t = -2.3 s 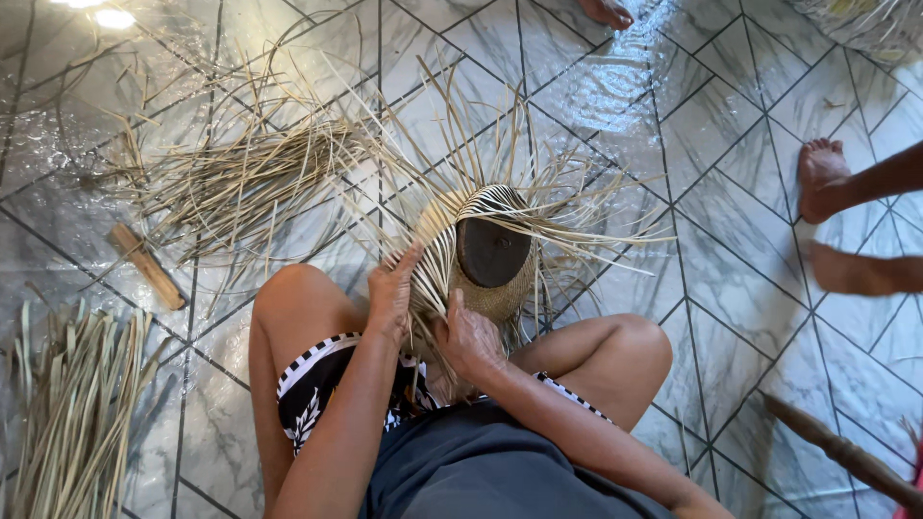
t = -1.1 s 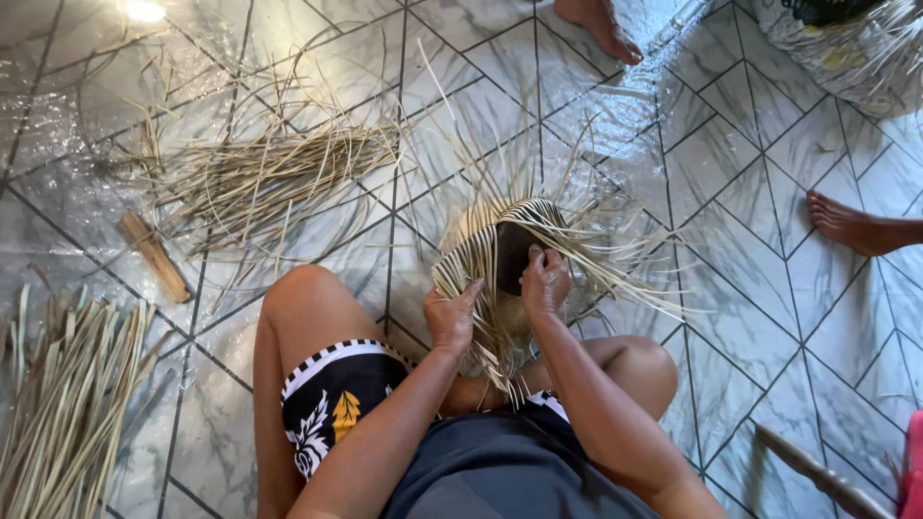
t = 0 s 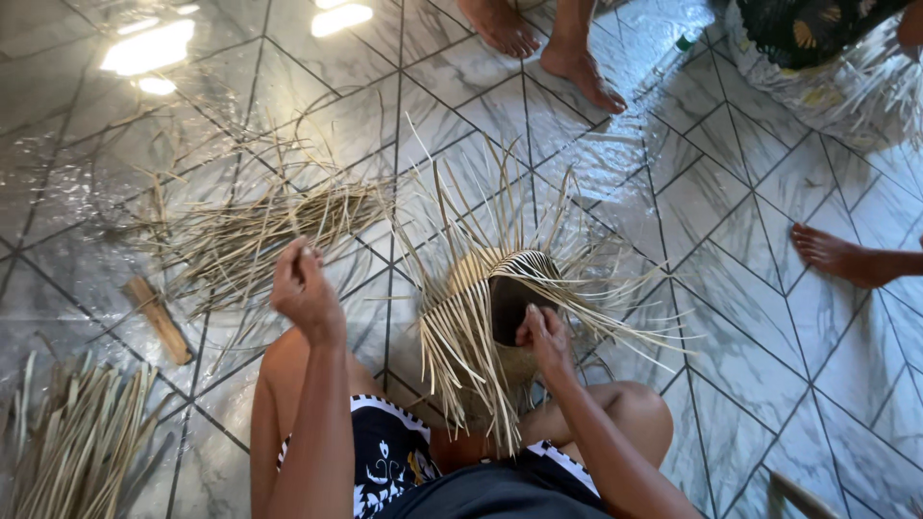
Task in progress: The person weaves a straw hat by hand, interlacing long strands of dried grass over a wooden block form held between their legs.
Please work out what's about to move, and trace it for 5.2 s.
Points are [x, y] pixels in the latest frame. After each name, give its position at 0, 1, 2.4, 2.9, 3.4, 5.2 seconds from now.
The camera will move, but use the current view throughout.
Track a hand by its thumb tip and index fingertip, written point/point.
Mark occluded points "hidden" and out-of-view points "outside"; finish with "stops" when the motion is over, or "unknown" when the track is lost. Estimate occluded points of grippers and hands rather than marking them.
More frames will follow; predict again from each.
long single straw strand: hidden hidden [691, 394] [662, 431] [651, 325] [631, 363]
left hand: [312, 253]/[311, 243] [438, 357]/[434, 335] unknown
right hand: [530, 307]/[524, 323] [826, 406]/[796, 392] outside outside outside [876, 316]/[860, 288]

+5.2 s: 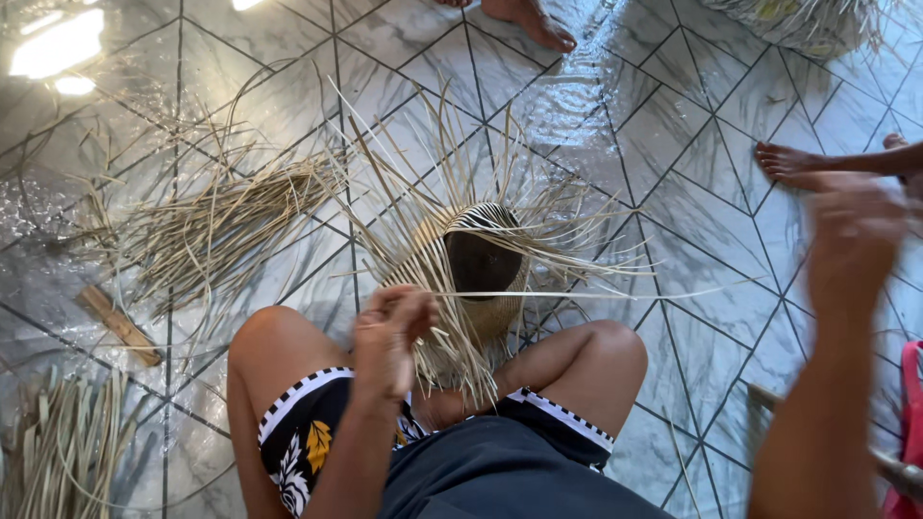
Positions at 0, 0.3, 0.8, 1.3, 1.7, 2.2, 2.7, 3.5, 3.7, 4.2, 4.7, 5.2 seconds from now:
long single straw strand: [577, 296] [481, 309] [490, 328] [407, 263] [389, 275] [391, 272] [388, 277] [384, 271] [385, 268] [395, 261] [401, 265] [391, 272]
left hand: [414, 297]/[410, 295] [479, 312]/[473, 311] [441, 325]/[453, 340] [385, 287]/[382, 271] [380, 280]/[386, 281] [377, 288]/[384, 283] [379, 283]/[388, 279] stops
right hand: [812, 216]/[796, 191] [494, 314]/[486, 308] [526, 318]/[520, 311] [438, 265]/[438, 260] [397, 270]/[405, 266] [412, 260]/[417, 258] [394, 266]/[402, 268] [396, 262]/[400, 260] [397, 264]/[400, 263] [424, 237]/[415, 228] [466, 273]/[461, 254] [433, 283]/[407, 274]

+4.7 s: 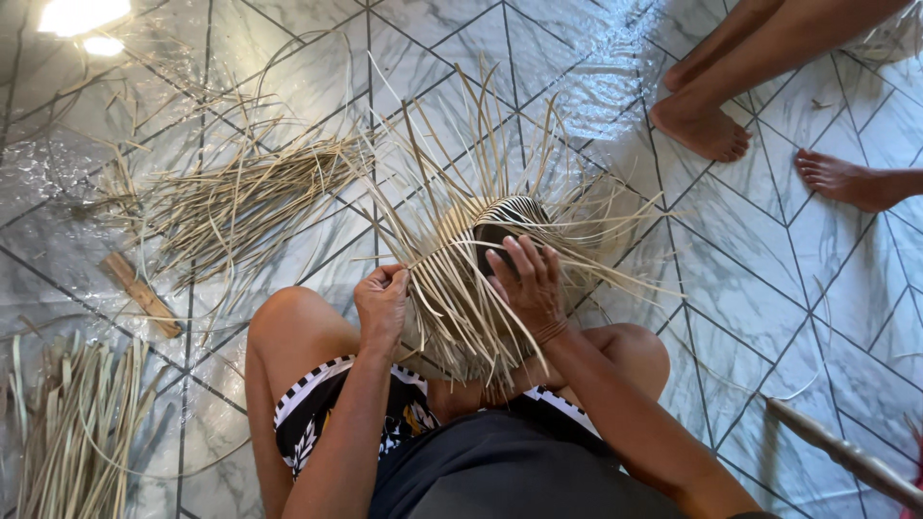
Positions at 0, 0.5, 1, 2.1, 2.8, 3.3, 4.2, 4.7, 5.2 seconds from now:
left hand: [402, 273]/[406, 270] [403, 273]/[407, 270] [404, 274]/[403, 270] [410, 275]/[417, 271] [411, 270]/[417, 270] [406, 271]/[413, 270] [415, 269]/[416, 264] [418, 263]/[427, 273] [430, 264]/[424, 265]
right hand: [491, 272]/[489, 253] [458, 280]/[433, 270] [499, 287]/[503, 258] [410, 283]/[410, 281] [406, 262]/[419, 260] [423, 288]/[422, 287] [424, 287]/[426, 277] [425, 280]/[425, 277] [419, 261]/[425, 259]

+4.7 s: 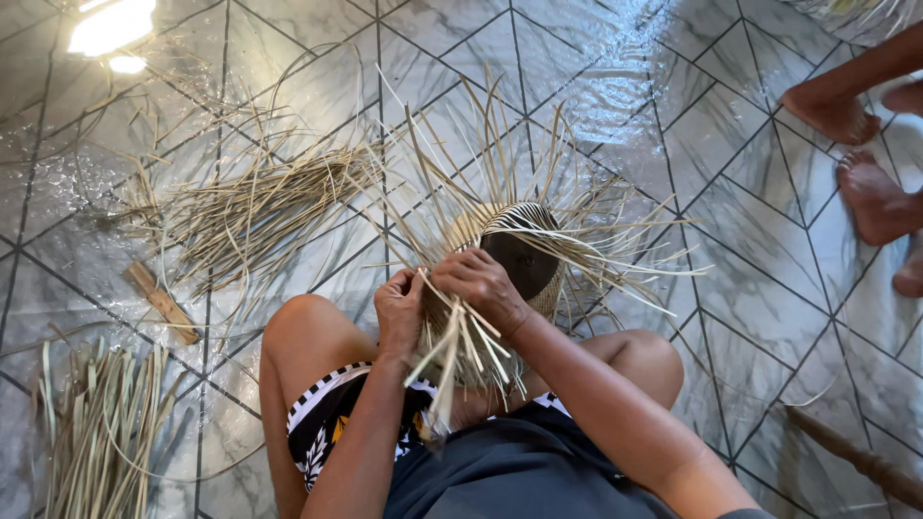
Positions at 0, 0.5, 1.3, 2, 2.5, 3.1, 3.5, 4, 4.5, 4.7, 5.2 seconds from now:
left hand: [426, 270]/[434, 279] [437, 271]/[432, 272] [435, 268]/[439, 270] [432, 261]/[436, 276] [440, 263]/[439, 270] [434, 259]/[436, 269] [438, 261]/[439, 259] [449, 269]/[441, 282] [442, 248]/[444, 265] [440, 251]/[442, 254] [443, 254]/[445, 268]
right hand: [432, 287]/[432, 284] [427, 268]/[432, 266] [437, 277]/[435, 272] [432, 257]/[449, 264] [454, 281]/[442, 280] [431, 249]/[452, 246] [447, 282]/[442, 268] [430, 257]/[437, 250] [446, 259]/[444, 251] [454, 278]/[452, 272] [437, 244]/[445, 241]

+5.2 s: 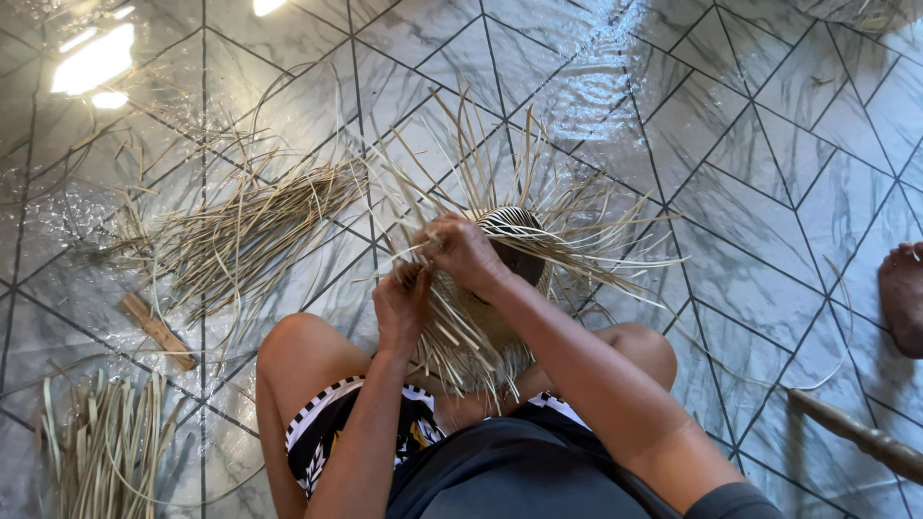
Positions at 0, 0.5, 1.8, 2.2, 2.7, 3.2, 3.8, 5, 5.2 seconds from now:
left hand: [426, 264]/[429, 278] [431, 260]/[431, 264] [442, 257]/[443, 256] [440, 256]/[442, 267] [443, 255]/[442, 263] [436, 252]/[435, 260] [441, 254]/[439, 256] [448, 250]/[443, 254] [446, 257]/[437, 260]
right hand: [421, 255]/[428, 250] [440, 276]/[439, 271] [447, 275]/[443, 270] [437, 245]/[439, 250] [439, 251]/[442, 255] [434, 248]/[443, 232] [456, 275]/[454, 271] [461, 267]/[463, 266] [457, 246]/[458, 248]

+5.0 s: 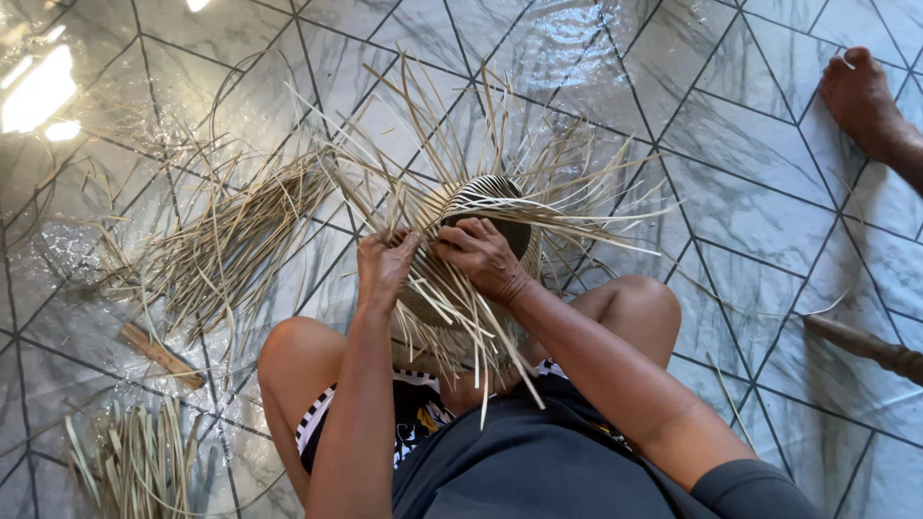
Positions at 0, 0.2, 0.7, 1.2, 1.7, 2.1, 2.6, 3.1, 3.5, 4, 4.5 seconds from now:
left hand: [423, 236]/[419, 240] [423, 242]/[415, 247] [422, 230]/[420, 234] [431, 231]/[424, 242] [420, 230]/[415, 242] [424, 223]/[416, 235] [427, 224]/[418, 237] [428, 230]/[420, 244] [434, 220]/[428, 229] [437, 219]/[426, 230] [442, 215]/[429, 228]
right hand: [437, 253]/[439, 250] [429, 231]/[432, 232] [424, 225]/[425, 218] [439, 252]/[439, 247] [417, 204]/[422, 209] [426, 225]/[425, 216] [443, 252]/[433, 243] [414, 195]/[413, 191] [429, 214]/[430, 207] [442, 239]/[440, 236] [445, 238]/[440, 235]

